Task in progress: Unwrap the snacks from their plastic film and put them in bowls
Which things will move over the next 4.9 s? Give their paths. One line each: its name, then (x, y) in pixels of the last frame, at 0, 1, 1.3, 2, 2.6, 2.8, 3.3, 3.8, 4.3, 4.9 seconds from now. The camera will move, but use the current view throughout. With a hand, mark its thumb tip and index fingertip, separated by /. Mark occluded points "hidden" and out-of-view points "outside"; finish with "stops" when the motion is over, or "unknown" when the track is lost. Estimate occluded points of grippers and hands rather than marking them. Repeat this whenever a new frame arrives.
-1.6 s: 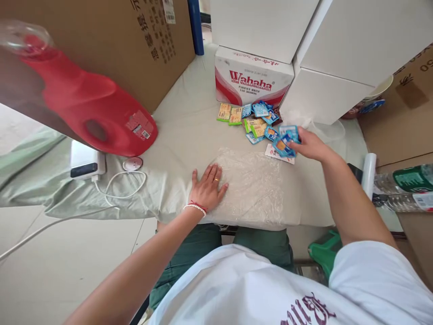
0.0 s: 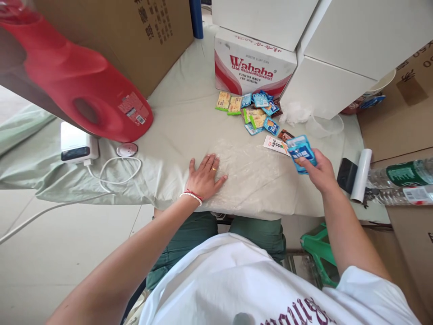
bunch of blue snack packets: (302, 153) (239, 176) (236, 175) (238, 176) (247, 170) stops
clear plastic film sheet: (250, 179) (250, 179) (250, 179) (250, 179) (250, 179) (250, 179) (239, 168) (247, 167) (237, 168) (264, 174)
left hand: (225, 175)/(220, 158) (224, 175)/(225, 162) (224, 175)/(224, 162) (223, 174)/(224, 161) (210, 187)/(223, 180) (201, 200)/(217, 188) (206, 151)/(206, 155) (236, 176)/(245, 170) (208, 156)/(213, 157) (247, 168)/(246, 170)
right hand: (296, 160)/(295, 155) (257, 176)/(248, 167) (239, 179)/(236, 162) (243, 180)/(240, 170) (251, 211)/(249, 197) (260, 206)/(254, 203) (265, 161)/(264, 160) (253, 153)/(252, 151) (245, 182)/(234, 176) (244, 185)/(235, 181)

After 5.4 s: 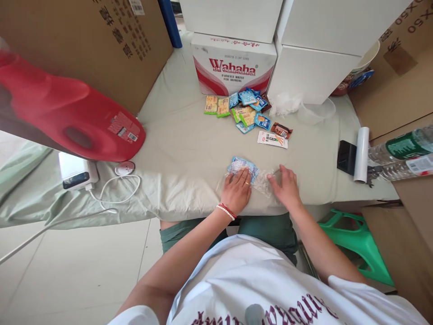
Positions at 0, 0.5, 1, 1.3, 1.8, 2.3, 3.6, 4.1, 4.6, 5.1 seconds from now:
bunch of blue snack packets: (242, 168) (236, 168) (242, 170) (240, 168) (239, 166) (246, 164) hidden (307, 117) stops
clear plastic film sheet: (256, 176) (238, 168) (243, 170) (240, 168) (239, 166) (246, 164) hidden (307, 117) stops
clear plastic film sheet: hidden hidden hidden hidden hidden hidden hidden (274, 103) (249, 180) (248, 181)
left hand: (250, 186)/(255, 172) (243, 187)/(250, 174) (240, 171)/(244, 170) (243, 179)/(247, 179) (222, 192)/(231, 189) (222, 182)/(224, 176) (199, 196)/(204, 186) (200, 196)/(204, 187) (239, 177)/(238, 177) (240, 190)/(230, 184)
right hand: (269, 179)/(274, 171) (246, 164)/(248, 166) (246, 167)/(248, 168) (245, 161)/(244, 162) (231, 179)/(234, 165) (252, 157)/(246, 156) unknown

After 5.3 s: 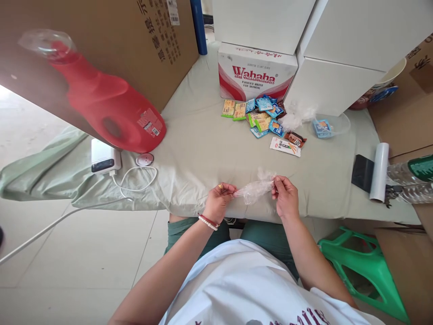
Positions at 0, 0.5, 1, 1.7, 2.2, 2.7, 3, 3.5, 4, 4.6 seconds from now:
clear plastic film sheet: (256, 189) (250, 186) (247, 193) (254, 199) (255, 184) (251, 171) (255, 154) (253, 176) (259, 178) (254, 178)
left hand: (239, 194)/(232, 190) (235, 180)/(242, 188) (254, 184)/(251, 188) (248, 185)/(242, 183) (233, 163)/(227, 168) (224, 154)/(221, 158) (227, 137)/(226, 137) (226, 191)/(236, 184) (232, 192)/(233, 184) (228, 198)/(236, 170)
right hand: (275, 177)/(272, 181) (270, 184)/(267, 184) (261, 186)/(258, 185) (262, 186)/(255, 183) (277, 179)/(282, 180) (276, 160)/(280, 157) (284, 153)/(289, 150) (281, 190)/(283, 196) (280, 203)/(279, 202) (253, 186)/(251, 183)

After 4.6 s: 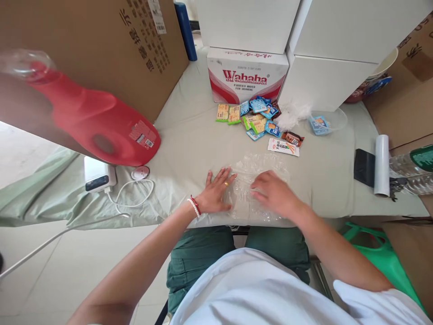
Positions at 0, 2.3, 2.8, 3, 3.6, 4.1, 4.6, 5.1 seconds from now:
bunch of blue snack packets: (273, 129) (269, 114) (276, 114) (270, 112) (251, 105) (247, 106) (296, 168) (250, 170)
left hand: (229, 205)/(235, 175) (231, 173)/(230, 159) stops
right hand: (254, 191)/(251, 188) (265, 108)/(264, 110) (274, 110)/(276, 109) unknown

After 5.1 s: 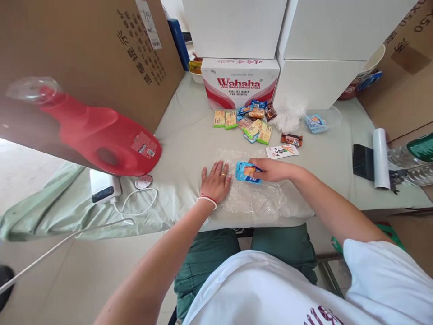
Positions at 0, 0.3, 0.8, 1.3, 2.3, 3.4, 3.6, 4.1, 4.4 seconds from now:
clear plastic film sheet: (254, 187) (254, 187) (254, 187) (243, 185) (247, 174) (254, 179) (252, 179) (251, 179) (232, 178)
bunch of blue snack packets: (248, 172) (241, 175) (246, 179) (246, 179) (246, 179) (246, 179) (246, 179) (245, 180) (232, 177)
right hand: (252, 174)/(253, 173) (242, 176)/(240, 171) (261, 218)/(252, 206) (263, 189)/(255, 189) (245, 160)/(242, 156) (248, 193)/(238, 192) (256, 198)/(247, 196) (263, 175)/(263, 175) (235, 177)/(236, 175)

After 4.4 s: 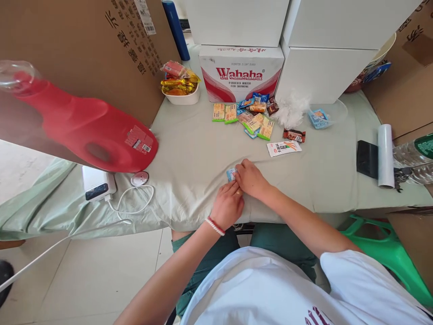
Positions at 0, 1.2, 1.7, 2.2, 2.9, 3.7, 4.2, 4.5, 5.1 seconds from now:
clear plastic film sheet: (233, 175) (315, 113) (315, 118) stops
bunch of blue snack packets: (233, 175) (315, 113) (315, 118) stops
clear plastic film sheet: hidden hidden (281, 118) (274, 138) (258, 186) (255, 188) (260, 185) (258, 181) (247, 181)
left hand: (239, 197)/(245, 190) (216, 193)/(221, 188) (216, 194)/(221, 189) (217, 194)/(220, 188) (256, 182)/(254, 178) (248, 194)/(238, 189) (237, 188)/(232, 179) (238, 185)/(238, 187) (233, 187)/(228, 181)
right hand: (235, 174)/(236, 172) (322, 100)/(323, 109) (281, 111)/(278, 109) unknown

